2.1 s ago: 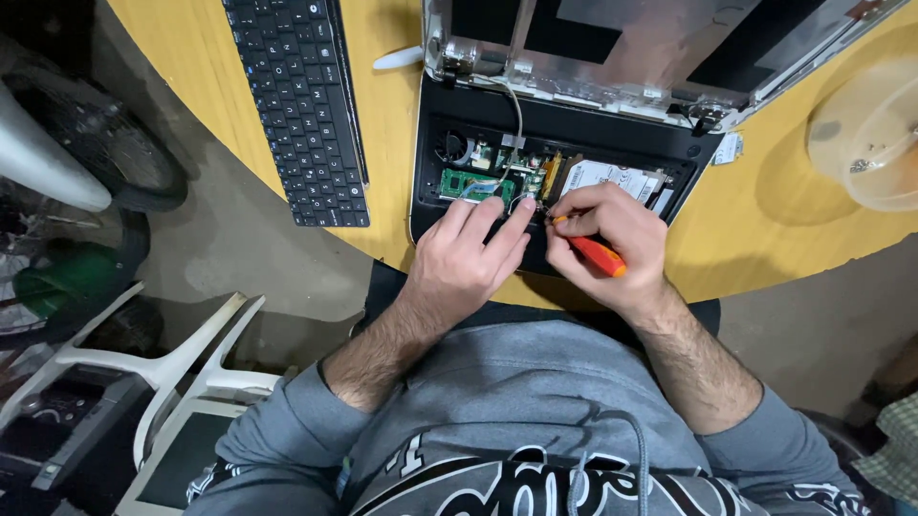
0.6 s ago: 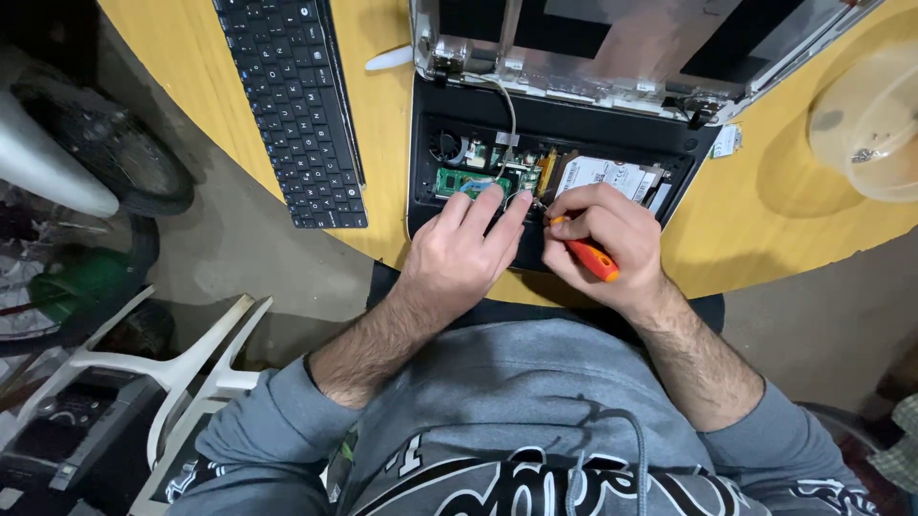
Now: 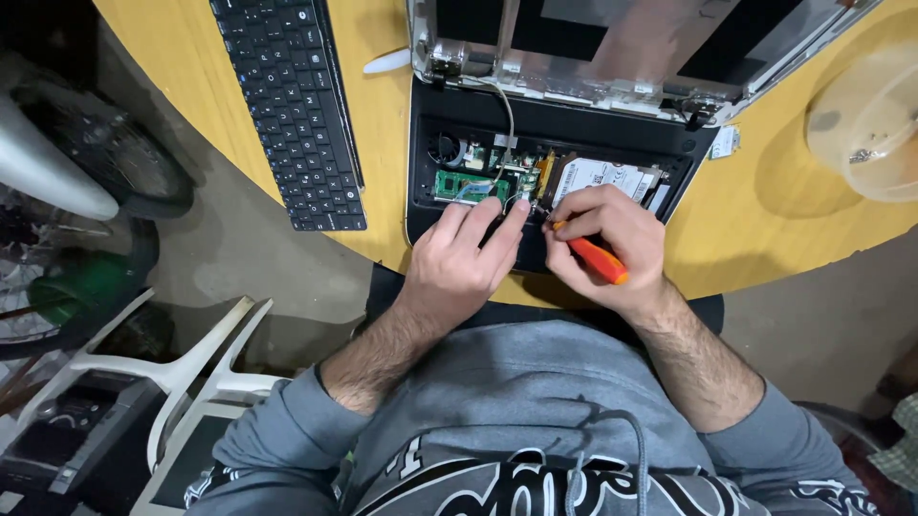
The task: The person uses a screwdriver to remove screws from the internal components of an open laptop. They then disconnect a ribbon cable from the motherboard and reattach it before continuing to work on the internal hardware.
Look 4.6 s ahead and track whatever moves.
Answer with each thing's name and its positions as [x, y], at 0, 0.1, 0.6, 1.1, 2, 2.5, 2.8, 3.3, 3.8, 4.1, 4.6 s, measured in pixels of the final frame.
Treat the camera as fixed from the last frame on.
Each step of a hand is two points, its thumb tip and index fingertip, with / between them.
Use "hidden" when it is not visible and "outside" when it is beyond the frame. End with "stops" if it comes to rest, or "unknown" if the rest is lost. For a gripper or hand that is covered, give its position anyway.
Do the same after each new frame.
red and orange screwdriver: [590, 254] [589, 253] [582, 250] [581, 251] [584, 252] [588, 242] [612, 241] [609, 239] [589, 238] stops
left hand: [515, 228]/[523, 205] [516, 229]/[524, 204] [519, 235]/[521, 202] [514, 246]/[523, 199] [523, 264]/[528, 196] [525, 265]/[524, 194] [518, 255]/[516, 197] [520, 239]/[530, 202] [524, 253]/[527, 207] stops
right hand: [550, 228]/[557, 239] [549, 228]/[556, 238] [554, 248]/[538, 220] [545, 268]/[529, 206] [553, 264]/[531, 203] [557, 252]/[532, 198] [567, 246]/[570, 224] [561, 228]/[585, 226] [547, 223]/[564, 224] [548, 220]/[559, 227] [548, 217]/[557, 226]

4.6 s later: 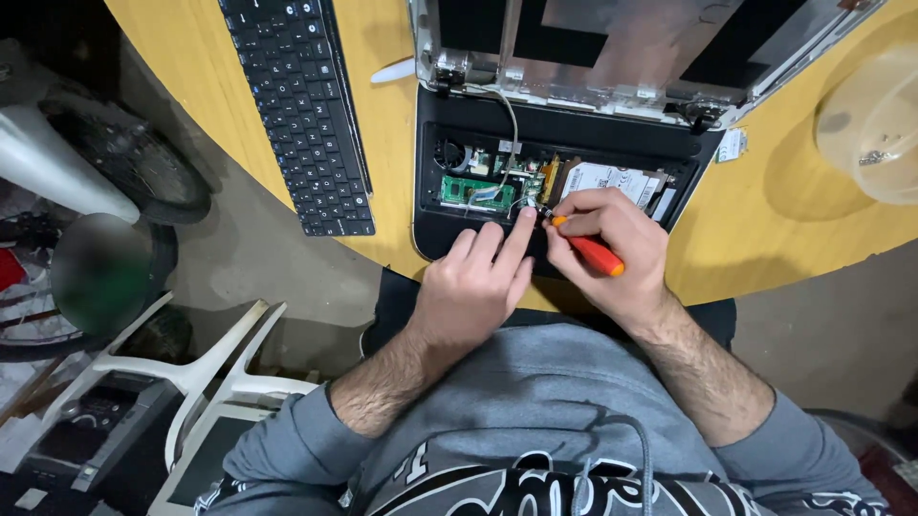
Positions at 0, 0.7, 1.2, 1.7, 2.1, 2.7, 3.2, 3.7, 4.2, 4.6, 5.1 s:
red and orange screwdriver: [587, 248] [591, 247] [591, 246] [591, 248] [588, 249] [588, 250] [588, 252] [590, 250] [599, 240] stops
left hand: [525, 255]/[533, 212] [534, 261]/[525, 207] [524, 256]/[525, 209] [526, 269]/[526, 207] [526, 277]/[526, 208] [528, 283]/[526, 205] [526, 283]/[525, 208] [528, 273]/[526, 206] [529, 210]/[530, 209] [529, 209]/[529, 211] [520, 213]/[523, 210]
right hand: [549, 223]/[558, 231] [551, 227]/[568, 233] [552, 226]/[569, 228] [551, 227]/[566, 231] [551, 227]/[561, 231] [551, 228]/[561, 231] [548, 231]/[561, 232] [549, 229]/[564, 232] [566, 228]/[575, 229] [574, 224]/[580, 233] [576, 232]/[582, 241]

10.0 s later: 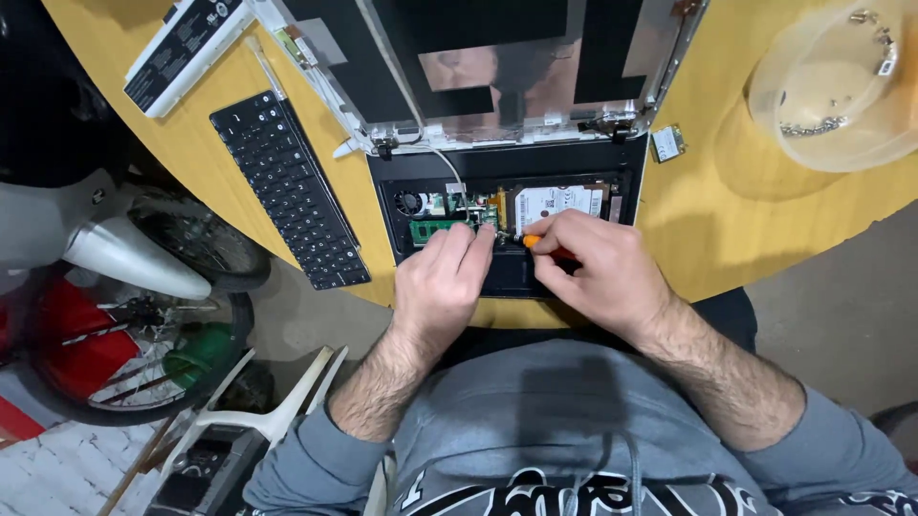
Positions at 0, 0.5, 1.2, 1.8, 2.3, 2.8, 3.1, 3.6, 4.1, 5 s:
red and orange screwdriver: [558, 251] [564, 260] [546, 260] [552, 264] [546, 264] [546, 267] [547, 265] [542, 269] [509, 276] [503, 278]
left hand: [485, 235]/[487, 228] [490, 240]/[479, 234] [485, 230]/[484, 226] [489, 232]/[487, 228] [484, 236]/[482, 230] [488, 241]/[486, 225] [488, 242]/[486, 227] [486, 241]/[486, 225] [487, 247]/[486, 226] [489, 253]/[485, 232]
right hand: [540, 247]/[540, 255] [554, 257]/[542, 238] [520, 253]/[505, 246] [529, 258]/[517, 257] [525, 259]/[516, 256] [525, 259]/[514, 257] [525, 256]/[514, 255] [519, 261]/[508, 256] [501, 273]/[497, 269] [509, 271]/[508, 272]

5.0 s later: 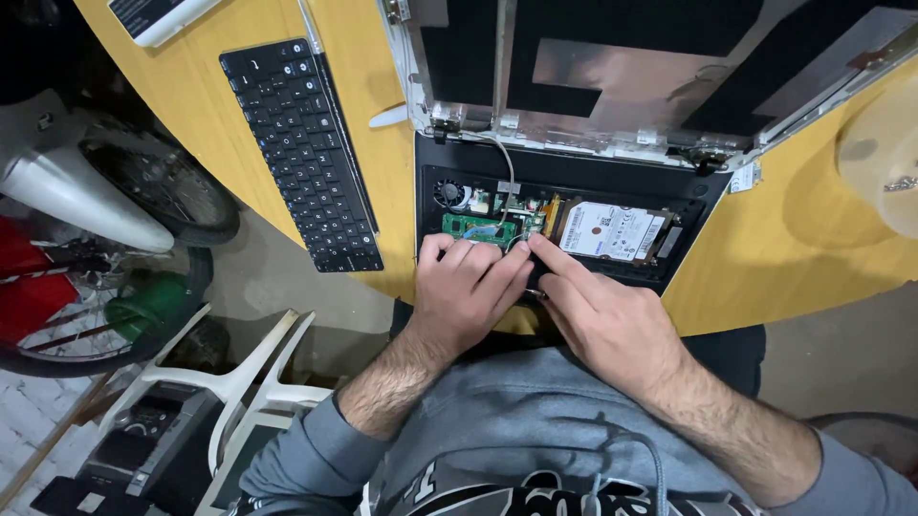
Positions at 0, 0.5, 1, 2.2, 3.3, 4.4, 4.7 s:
red and orange screwdriver: [542, 295] [543, 298] [540, 299] [564, 301] [566, 303] [647, 259] [593, 282]
right hand: [550, 290]/[548, 290] [545, 294]/[545, 290] [553, 295]/[549, 290] [549, 299]/[526, 270] [547, 299]/[528, 279] [639, 256]/[636, 248] [544, 265]/[556, 266]

